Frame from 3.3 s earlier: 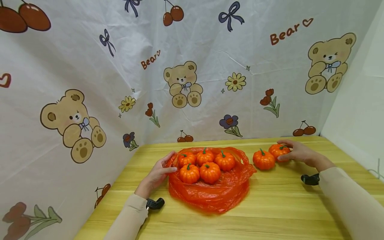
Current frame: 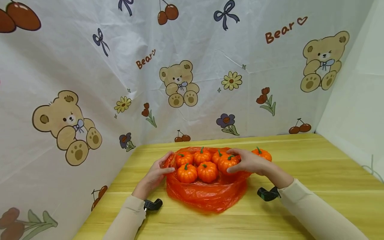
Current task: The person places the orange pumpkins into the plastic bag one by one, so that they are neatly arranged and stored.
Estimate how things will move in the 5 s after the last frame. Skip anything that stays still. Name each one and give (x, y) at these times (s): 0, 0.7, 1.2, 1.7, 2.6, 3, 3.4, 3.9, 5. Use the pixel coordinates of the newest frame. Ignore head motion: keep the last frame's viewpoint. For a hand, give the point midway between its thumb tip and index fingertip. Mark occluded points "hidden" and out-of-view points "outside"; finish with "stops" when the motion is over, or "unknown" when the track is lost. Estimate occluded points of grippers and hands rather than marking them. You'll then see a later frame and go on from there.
right hand: (229, 163) (230, 167) (229, 170) (231, 172) (240, 153) (249, 147) (255, 147) (259, 153) (260, 154)

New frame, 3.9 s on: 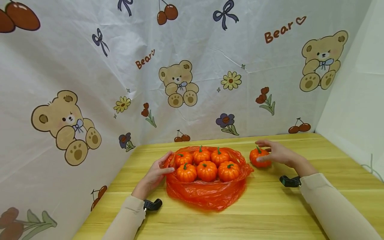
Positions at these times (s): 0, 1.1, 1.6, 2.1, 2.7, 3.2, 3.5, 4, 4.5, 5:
small orange pumpkin: (260, 158) (258, 155) (255, 147) (244, 144) (224, 153) (215, 161) (213, 167) (209, 176) (207, 179) (207, 183)
right hand: (259, 152) (259, 154) (256, 146) (246, 143) (227, 153) (218, 164) (215, 170) (212, 179) (211, 182) (211, 184)

